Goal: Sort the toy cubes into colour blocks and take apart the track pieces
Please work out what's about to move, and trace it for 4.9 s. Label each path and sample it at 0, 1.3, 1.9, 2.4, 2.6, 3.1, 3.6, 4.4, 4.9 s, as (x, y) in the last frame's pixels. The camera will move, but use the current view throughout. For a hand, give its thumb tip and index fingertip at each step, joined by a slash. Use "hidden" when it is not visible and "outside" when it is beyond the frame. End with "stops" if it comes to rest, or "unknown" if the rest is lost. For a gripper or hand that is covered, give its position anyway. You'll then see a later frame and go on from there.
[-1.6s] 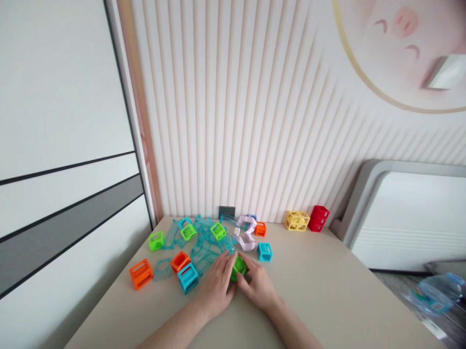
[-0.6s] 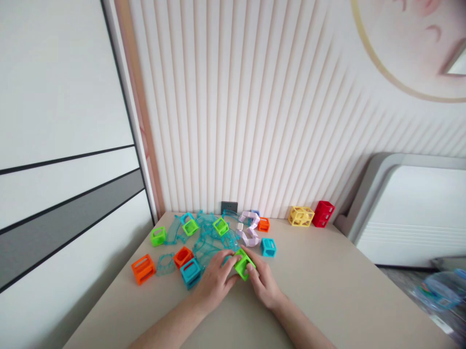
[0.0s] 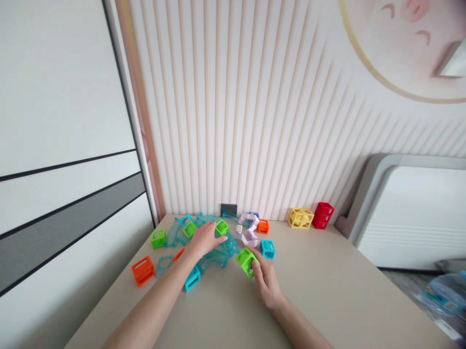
green toy cube: (248, 262) (255, 250) (253, 265) (250, 269) (248, 271) (249, 276) (244, 267) (236, 275) (237, 277)
green toy cube: (221, 229) (228, 245) (228, 264) (228, 265) (231, 268) (230, 267) (229, 259) (238, 256) (238, 255)
left hand: (223, 236)/(218, 225) (226, 237)/(227, 234) (222, 253)/(229, 258) (225, 254)/(229, 255) (228, 257)/(231, 258) (240, 281)/(236, 257) (235, 271)/(227, 246) (235, 269)/(231, 250) (229, 259)/(230, 261)
right hand: (254, 260)/(246, 247) (260, 252)/(257, 236) (253, 258)/(244, 254) (248, 262)/(241, 260) (246, 265)/(241, 263) (248, 266)/(242, 258) (253, 266)/(248, 247) (243, 271)/(237, 257) (246, 268)/(235, 263)

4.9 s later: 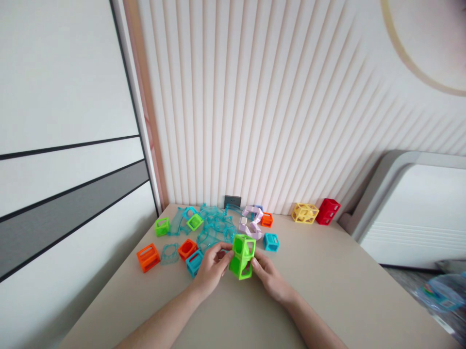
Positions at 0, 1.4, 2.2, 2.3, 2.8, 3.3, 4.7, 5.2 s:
green toy cube: (242, 268) (254, 268) (250, 274) (250, 274) (249, 273) (255, 256) (245, 268) (253, 266)
green toy cube: (244, 247) (249, 247) (242, 253) (243, 253) (242, 252) (251, 239) (242, 248) (250, 246)
green toy cube: (162, 226) (164, 228) (163, 225) (165, 225) (168, 215) (224, 235) (227, 252) (236, 249)
left hand: (235, 250)/(235, 252) (170, 216)/(168, 207) (158, 227)/(169, 219) (158, 228)/(172, 220) (162, 219)/(175, 206) (218, 235)/(224, 221) (219, 254)/(231, 242) (229, 257)/(235, 237)
right hand: (252, 260)/(240, 254) (260, 251)/(253, 260) (254, 258)/(244, 261) (253, 258)/(244, 261) (253, 257)/(244, 260) (261, 245)/(255, 253) (250, 255)/(241, 255) (256, 250)/(249, 247)

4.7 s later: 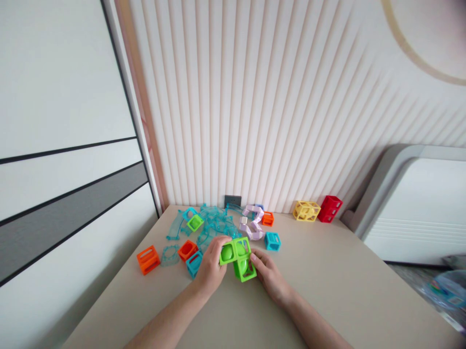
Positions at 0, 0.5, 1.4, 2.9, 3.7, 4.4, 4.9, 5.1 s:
green toy cube: (245, 269) (254, 266) (256, 262) (254, 268) (253, 269) (252, 271) (254, 264) (259, 254)
green toy cube: (242, 248) (250, 246) (252, 243) (248, 248) (246, 249) (244, 251) (249, 245) (259, 236)
green toy cube: (227, 253) (236, 250) (237, 247) (233, 253) (231, 255) (230, 257) (234, 248) (244, 234)
green toy cube: (195, 223) (195, 223) (198, 220) (207, 213) (213, 223) (215, 218) (217, 215) (221, 230)
left hand: (219, 254)/(231, 242) (229, 257)/(235, 237) (198, 225)/(196, 219) (199, 216)/(206, 211) (210, 218)/(218, 220) (213, 218)/(219, 223) (207, 218)/(221, 202) (216, 231)/(219, 222)
right hand: (250, 255)/(241, 256) (257, 250)/(249, 247) (260, 247)/(250, 244) (256, 250)/(244, 247) (254, 253)/(243, 249) (253, 253)/(242, 250) (257, 248)/(247, 246) (265, 242)/(256, 241)

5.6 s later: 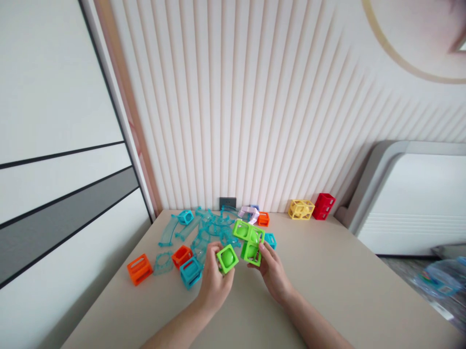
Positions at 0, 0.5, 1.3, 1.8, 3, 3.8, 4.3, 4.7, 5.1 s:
green toy cube: (252, 253) (250, 256) (250, 259) (247, 267) (245, 269) (245, 269) (243, 272) (243, 274) (250, 267)
green toy cube: (256, 237) (254, 239) (253, 241) (247, 246) (247, 248) (246, 248) (244, 252) (244, 252) (249, 245)
green toy cube: (242, 230) (240, 231) (238, 235) (231, 245) (230, 245) (230, 246) (227, 251) (226, 251) (232, 247)
green toy cube: (227, 258) (229, 253) (235, 253) (229, 266) (228, 266) (228, 266) (227, 270) (227, 271) (234, 269)
left hand: (229, 263)/(224, 253) (236, 263)/(227, 248) (227, 253)/(225, 245) (236, 258)/(227, 240) (236, 258)/(227, 240) (235, 258)/(227, 240) (237, 262)/(227, 241) (236, 262)/(228, 243) (229, 254)/(231, 239)
right hand: (259, 244)/(253, 241) (257, 247)/(251, 243) (257, 248)/(251, 243) (252, 257)/(246, 246) (251, 258)/(245, 247) (251, 259)/(244, 247) (247, 266)/(244, 248) (247, 266)/(244, 248) (253, 255)/(248, 243)

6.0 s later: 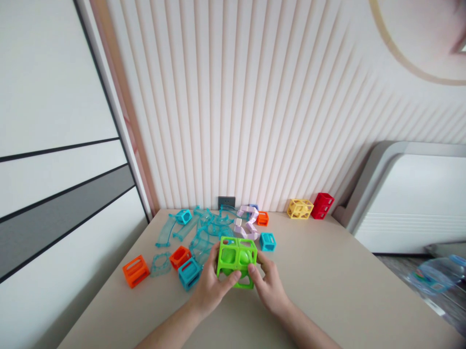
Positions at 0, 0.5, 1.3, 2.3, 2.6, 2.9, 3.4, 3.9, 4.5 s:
green toy cube: (246, 276) (241, 259) (260, 273) (240, 270) (303, 222) (317, 225) (319, 225) (319, 224) (315, 223)
green toy cube: (248, 252) (239, 240) (262, 248) (246, 245) (301, 213) (316, 215) (319, 217) (319, 216) (315, 216)
green toy cube: (229, 251) (222, 245) (243, 244) (242, 244) (285, 221) (304, 216) stops
green toy cube: (227, 274) (225, 264) (240, 266) (236, 268) (287, 229) (305, 225) stops
left hand: (239, 270)/(229, 242) (230, 256)/(217, 236) (232, 294)/(223, 243) (237, 272)/(234, 242) (246, 287)/(256, 284) (249, 303)/(264, 305) (249, 300)/(262, 303) (232, 270)/(246, 270) (239, 293)/(248, 296)
right hand: (248, 263)/(244, 260) (244, 264)/(247, 242) (274, 256)/(244, 250) (240, 288)/(253, 244) (282, 231)/(304, 216) (300, 221)/(322, 220) (301, 222)/(323, 223) (299, 224)/(325, 221) (298, 225)/(325, 222)

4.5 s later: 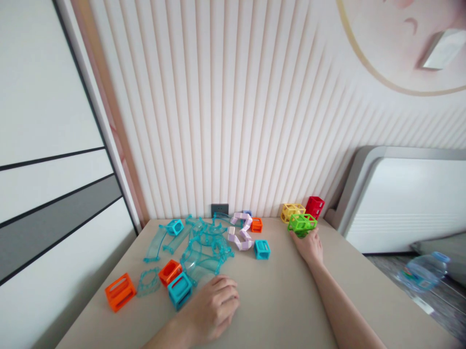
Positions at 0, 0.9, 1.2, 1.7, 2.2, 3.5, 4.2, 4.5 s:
blue toy cube: (262, 249) (262, 249) (262, 249) (261, 249) (261, 251) (216, 309) (247, 248) (252, 246)
blue toy cube: (180, 290) (180, 290) (180, 290) (180, 290) (183, 292) (189, 309) (223, 263) (235, 278)
left hand: (233, 308)/(243, 311) (233, 313)/(237, 312) (227, 298)/(235, 293) (177, 306)/(181, 275) (183, 305)/(184, 284) (182, 314)/(202, 284) (223, 265)/(217, 245) (232, 279)/(227, 254)
right hand: (291, 230)/(318, 226) (257, 248)/(255, 238) (260, 247)/(258, 238) (261, 246)/(257, 239) (260, 247)/(256, 242) (209, 323)/(198, 300) (248, 251)/(251, 239) (255, 254)/(257, 241)

